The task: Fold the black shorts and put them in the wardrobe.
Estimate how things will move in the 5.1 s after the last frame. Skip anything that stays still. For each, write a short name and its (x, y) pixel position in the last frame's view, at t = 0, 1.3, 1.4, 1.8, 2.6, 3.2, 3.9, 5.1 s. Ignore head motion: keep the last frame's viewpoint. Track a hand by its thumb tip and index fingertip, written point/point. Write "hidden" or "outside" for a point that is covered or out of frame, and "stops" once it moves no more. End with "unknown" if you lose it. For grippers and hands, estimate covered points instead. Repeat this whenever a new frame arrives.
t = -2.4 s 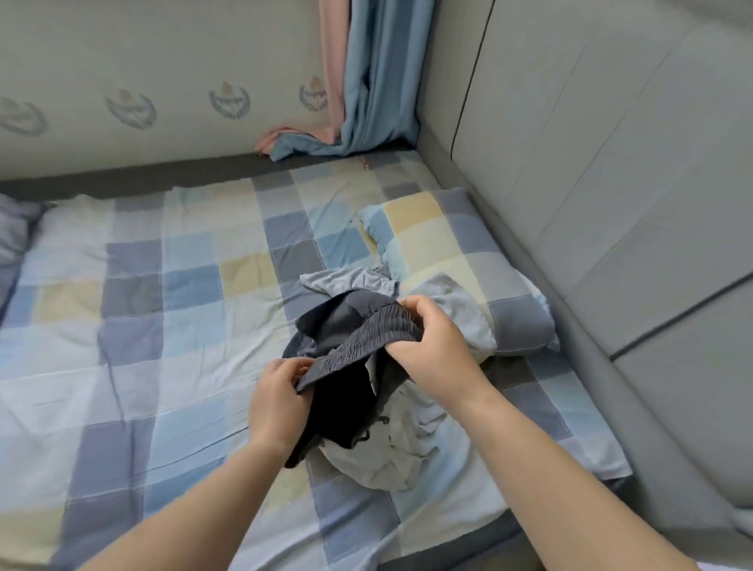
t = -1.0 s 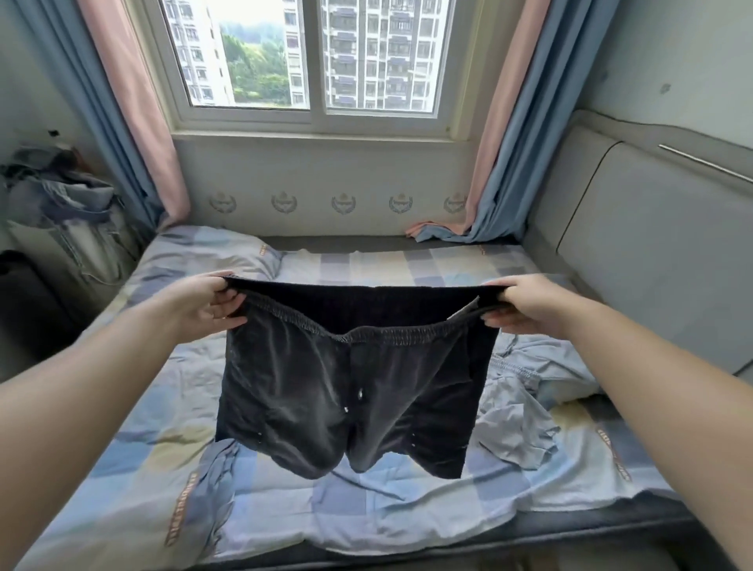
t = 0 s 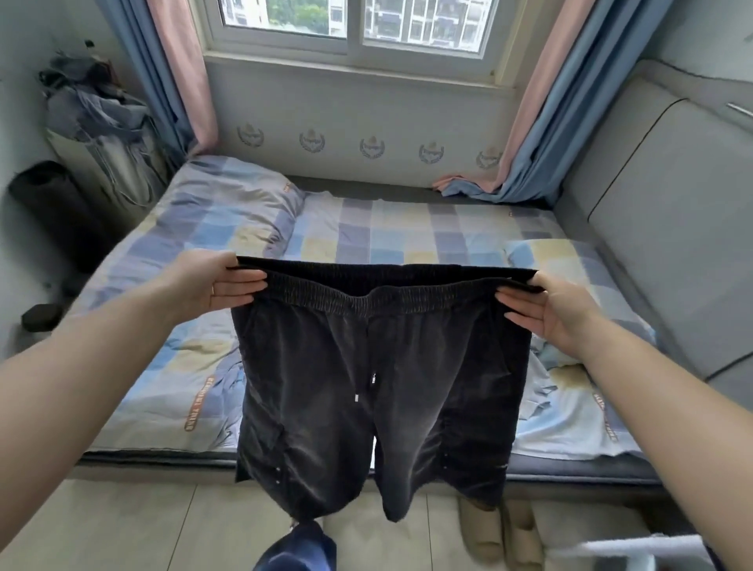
black cargo shorts: (376, 383) (345, 341) (341, 342) (348, 341) (370, 345) (397, 362) (400, 370) (395, 380)
left hand: (235, 261)/(247, 265) (311, 294)/(304, 288) (303, 303)/(300, 297) (283, 350)/(277, 335) (360, 354)/(366, 337) (444, 365)/(440, 346) (380, 420)/(376, 423) (368, 449)/(359, 454)
right hand: (525, 280)/(509, 274) (379, 295)/(392, 291) (364, 296)/(369, 292) (288, 318)/(292, 310) (349, 314)/(340, 306) (426, 327)/(431, 310) (454, 393)/(452, 395) (455, 431)/(460, 445)

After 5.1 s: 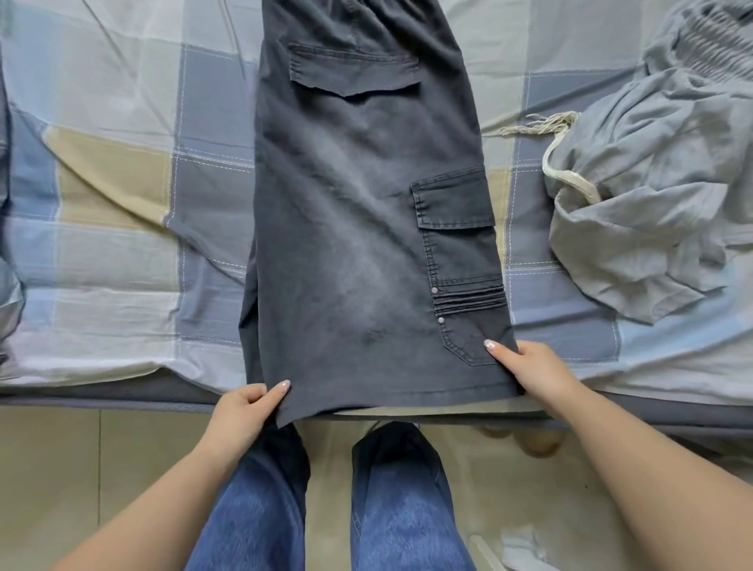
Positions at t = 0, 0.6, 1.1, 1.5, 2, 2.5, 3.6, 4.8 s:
black cargo shorts: (371, 206) (364, 210) (354, 121) (339, 10) (347, 67) (351, 142) (343, 242) (343, 259)
left hand: (290, 382)/(261, 408) (262, 391)/(261, 409) (182, 97)/(180, 102) outside (264, 154)/(265, 153) (253, 212)/(248, 216) (279, 184)/(228, 151) (257, 227)/(257, 214)
right hand: (482, 340)/(487, 366) (476, 355)/(474, 366) (517, 92)/(515, 92) outside (452, 114)/(451, 115) (454, 204)/(457, 199) (415, 193)/(452, 147) (423, 248)/(431, 237)

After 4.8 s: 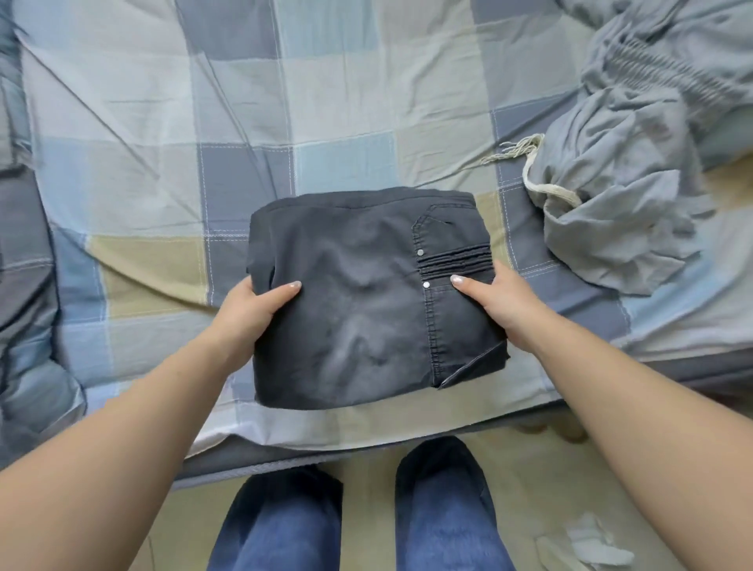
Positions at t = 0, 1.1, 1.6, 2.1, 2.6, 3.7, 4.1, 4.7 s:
black cargo shorts: (374, 297) hidden hidden hidden hidden outside outside outside

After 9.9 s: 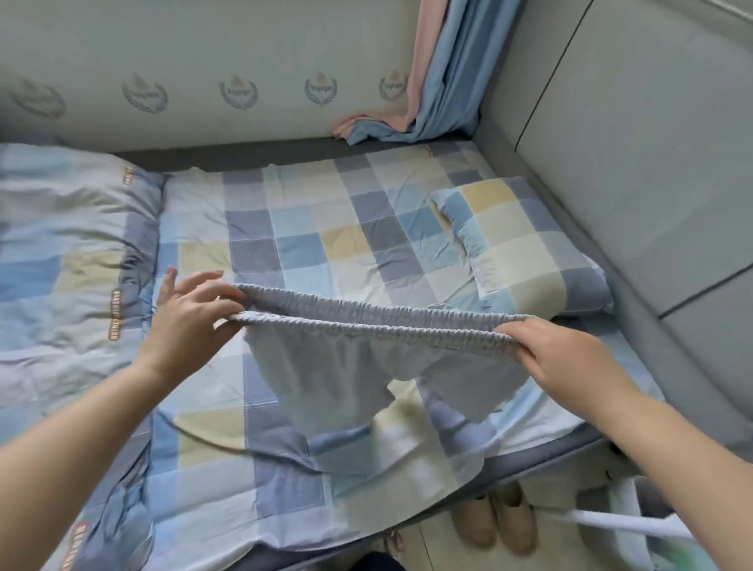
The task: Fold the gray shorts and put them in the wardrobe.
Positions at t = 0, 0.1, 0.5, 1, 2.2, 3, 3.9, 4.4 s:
light gray elastic-waist shorts: (379, 363) (364, 377) (310, 396) (233, 185) (294, 403) (284, 415) (291, 410) (330, 388)
left hand: (240, 319)/(234, 319) (209, 314)/(202, 314) (128, 316)/(120, 313) (23, 132)/(4, 110) (248, 567)/(235, 569) (217, 501)/(189, 495) (288, 469)/(291, 438) (369, 440)/(372, 410)
right hand: (511, 343)/(493, 331) (503, 329)/(489, 320) (419, 287)/(418, 291) (380, 122)/(356, 111) (395, 486)/(386, 488) (216, 439)/(198, 420) (240, 383)/(234, 381) (345, 348)/(340, 325)

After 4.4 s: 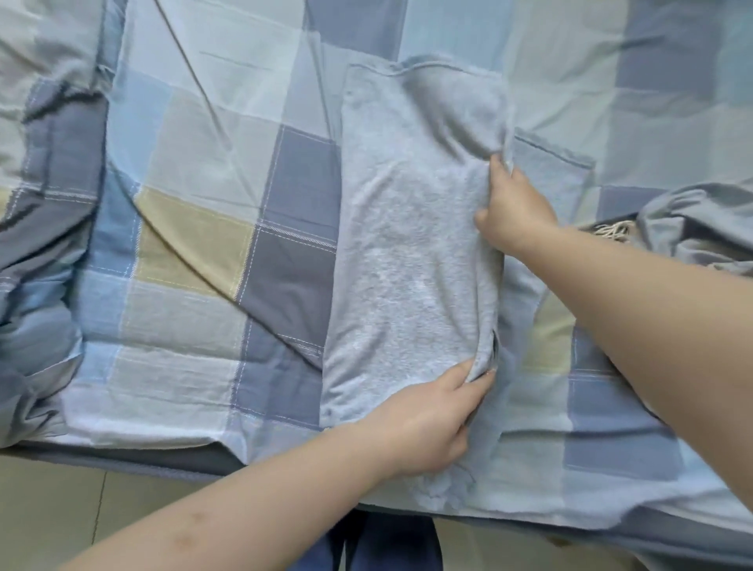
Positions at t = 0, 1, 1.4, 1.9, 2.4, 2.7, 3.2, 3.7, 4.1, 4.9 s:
light gray elastic-waist shorts: (424, 271) (466, 286) (462, 300) (449, 332) (479, 333) (489, 279) (475, 250) (470, 249) (449, 288) (425, 348)
left hand: (464, 418)/(493, 361) (364, 393)/(340, 356) (359, 435)/(366, 431) (346, 471)/(329, 460) (376, 360)/(381, 378) (424, 183)/(435, 205) (370, 224)/(368, 223) (407, 256)/(378, 227) (361, 332)/(355, 336) (351, 306)/(340, 309)
right hand: (485, 206)/(497, 151) (490, 431)/(491, 433) (481, 439)/(466, 432) (444, 511)/(446, 495) (555, 423)/(531, 415) (624, 239)/(589, 245) (564, 284)/(563, 285) (517, 324)/(524, 331) (499, 366)/(505, 367) (522, 378)/(528, 388)

